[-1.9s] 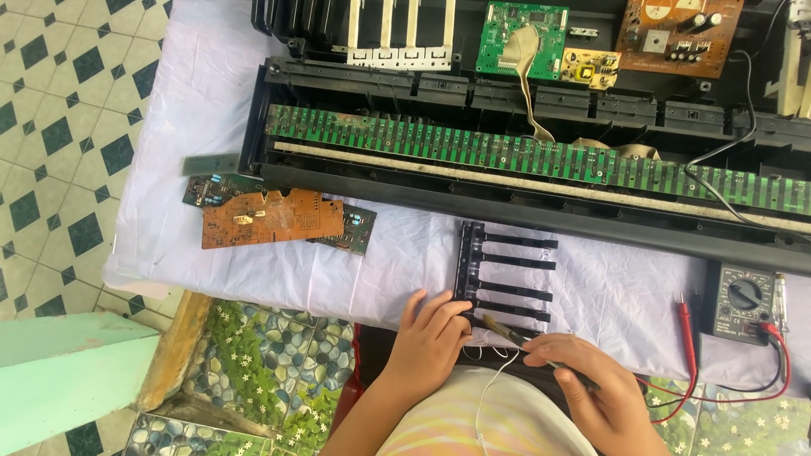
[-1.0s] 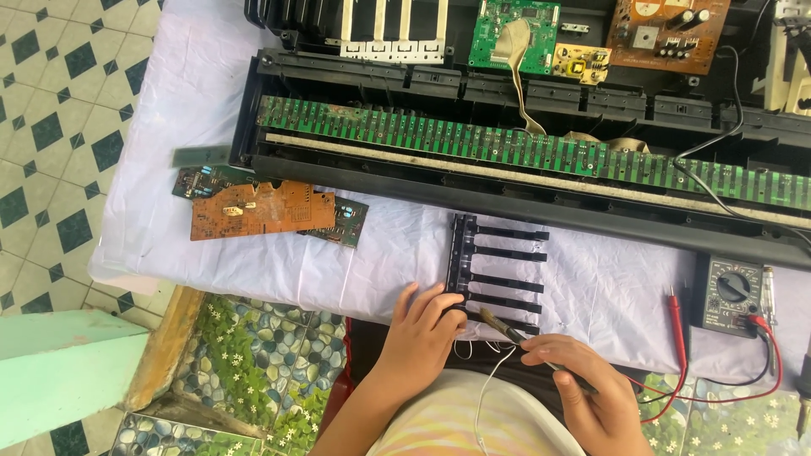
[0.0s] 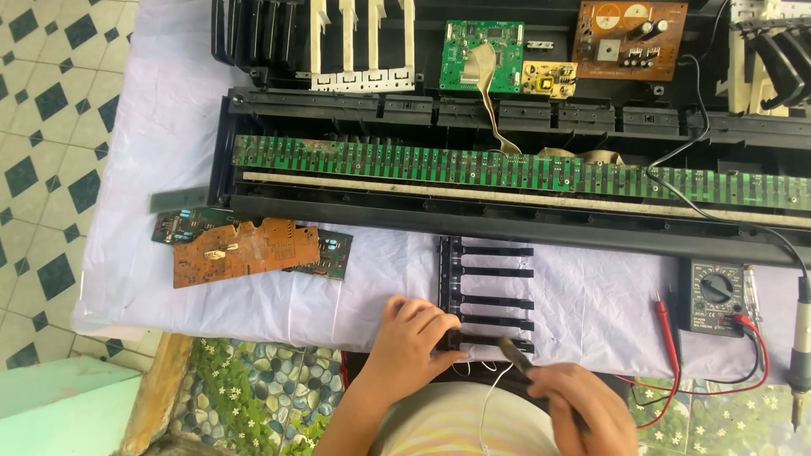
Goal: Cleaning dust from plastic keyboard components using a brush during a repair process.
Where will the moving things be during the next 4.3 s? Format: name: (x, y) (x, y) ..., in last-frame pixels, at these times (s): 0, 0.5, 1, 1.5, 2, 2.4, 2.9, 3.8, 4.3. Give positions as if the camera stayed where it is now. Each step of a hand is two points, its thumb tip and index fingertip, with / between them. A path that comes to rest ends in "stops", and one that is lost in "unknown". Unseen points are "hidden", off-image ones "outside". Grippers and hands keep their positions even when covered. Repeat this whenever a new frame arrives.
small paintbrush with dark handle: (540, 383) (524, 366) (499, 352) (482, 302) (492, 298) (479, 342) (473, 340) (476, 325) (487, 270)
left hand: (469, 355)/(454, 329) (467, 352)/(452, 332) (465, 351)/(451, 334) (466, 339)/(452, 336) (469, 344)/(445, 328) (465, 341)/(439, 313) (464, 339)/(439, 306) (466, 340)/(445, 303) (470, 342)/(444, 314)
right hand: (558, 386)/(536, 377) (529, 372)/(511, 347) (521, 366)/(498, 352) (486, 325)/(463, 311) (496, 306)/(474, 295) (482, 372)/(459, 352) (470, 374)/(447, 363) (475, 348)/(449, 346) (476, 276)/(455, 260)

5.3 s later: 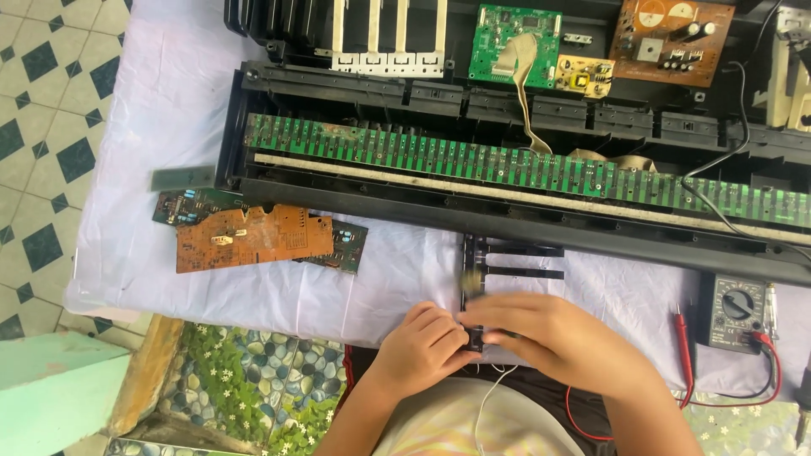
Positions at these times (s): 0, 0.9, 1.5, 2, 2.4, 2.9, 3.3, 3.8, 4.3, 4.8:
black plastic five-key assembly: (508, 289) (513, 294) (512, 293) (510, 297) (517, 301) (517, 340) (496, 323) (499, 317) (498, 311) (499, 310)
small paintbrush with dark handle: (494, 317) (511, 301) (507, 342) (567, 344) (653, 400) (692, 413) (695, 407) (596, 326) (522, 342) (512, 372)
left hand: (481, 351)/(458, 343) (478, 350)/(461, 337) (473, 347)/(461, 338) (475, 351)/(462, 341) (489, 373)/(494, 325) (476, 363)/(490, 351) (452, 317)/(465, 328) (472, 321)/(450, 281) (456, 337)/(452, 278) (453, 335)/(451, 276)
right hand: (488, 342)/(461, 323) (516, 321)/(494, 295) (501, 360)/(473, 351) (577, 362)/(543, 348) (710, 404)/(666, 389) (772, 434)/(731, 393) (788, 430)/(745, 391) (639, 393)/(601, 372) (547, 415)/(519, 391) outside/(498, 426)

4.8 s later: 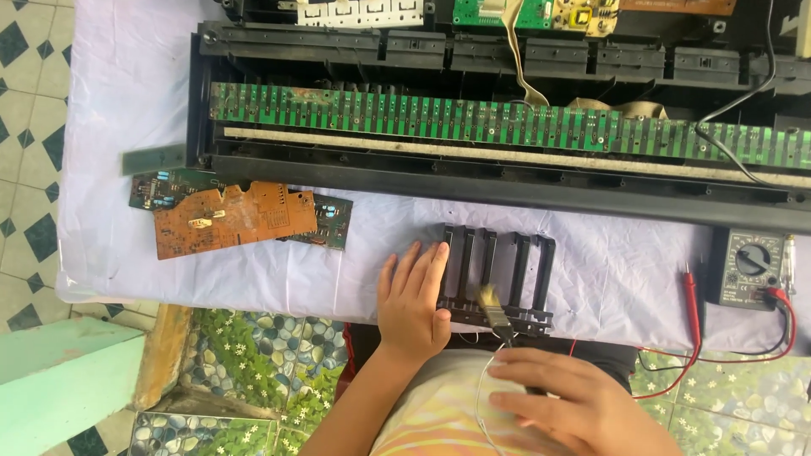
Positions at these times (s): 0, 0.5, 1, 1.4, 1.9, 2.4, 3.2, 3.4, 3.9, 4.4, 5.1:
small paintbrush with dark handle: (511, 346) (495, 355) (477, 364) (475, 344) (535, 326) (521, 326) (596, 328) (569, 327) (584, 330) (583, 330) (540, 298)
left hand: (447, 310)/(445, 247) (441, 277)/(455, 251) (437, 273)/(459, 252) (426, 267)/(457, 250) stops
right hand: (507, 432)/(496, 402) (514, 419)/(482, 390) (490, 433)/(459, 412) (492, 395)/(466, 382) (545, 318)/(523, 322) (536, 328)/(518, 326) (639, 329)/(621, 324) (615, 348)/(590, 342) (600, 337)/(585, 323) (610, 359)/(584, 353) (576, 332)/(552, 322)

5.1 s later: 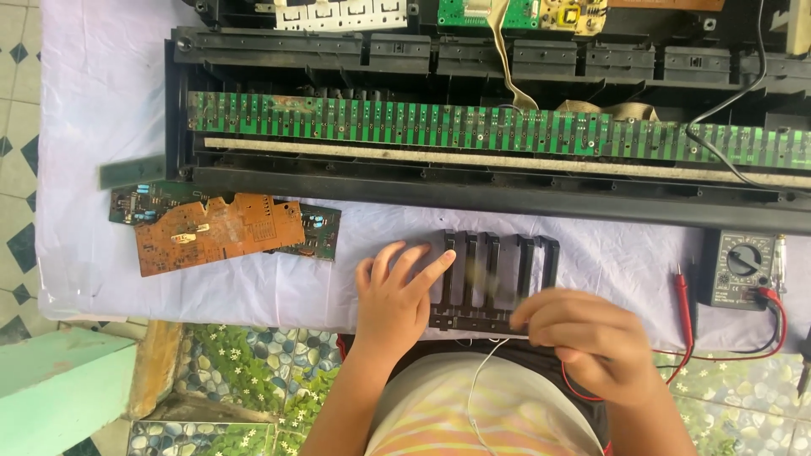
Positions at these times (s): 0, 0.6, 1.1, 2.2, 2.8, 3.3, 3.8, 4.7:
small paintbrush with dark handle: (530, 317) (487, 308) (489, 356) (544, 377) (557, 340) (612, 347) (595, 347) (632, 363)
left hand: (413, 281)/(451, 256) (415, 279)/(451, 252) (415, 282)/(450, 249) (459, 294)/(449, 249) stops
right hand: (566, 353)/(542, 340) (485, 383)/(481, 361) (485, 445)/(458, 406) outside/(548, 429) (565, 401)/(562, 401) (640, 405)/(620, 400) (620, 400)/(601, 399) (677, 393)/(637, 393)

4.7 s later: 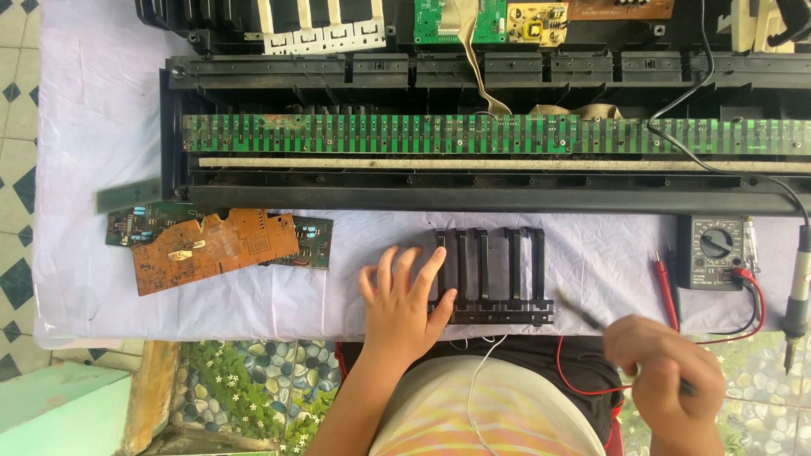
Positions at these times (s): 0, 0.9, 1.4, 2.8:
small paintbrush with dark handle: (617, 339) (522, 354) (525, 349) (626, 348)
left hand: (450, 290)/(440, 252) (442, 286)/(439, 251) (434, 284)/(439, 251) (445, 286)/(439, 248)
right hand: (658, 361)/(625, 369) (589, 363)/(553, 385) (561, 386)/(542, 394) (707, 387)/(665, 393)

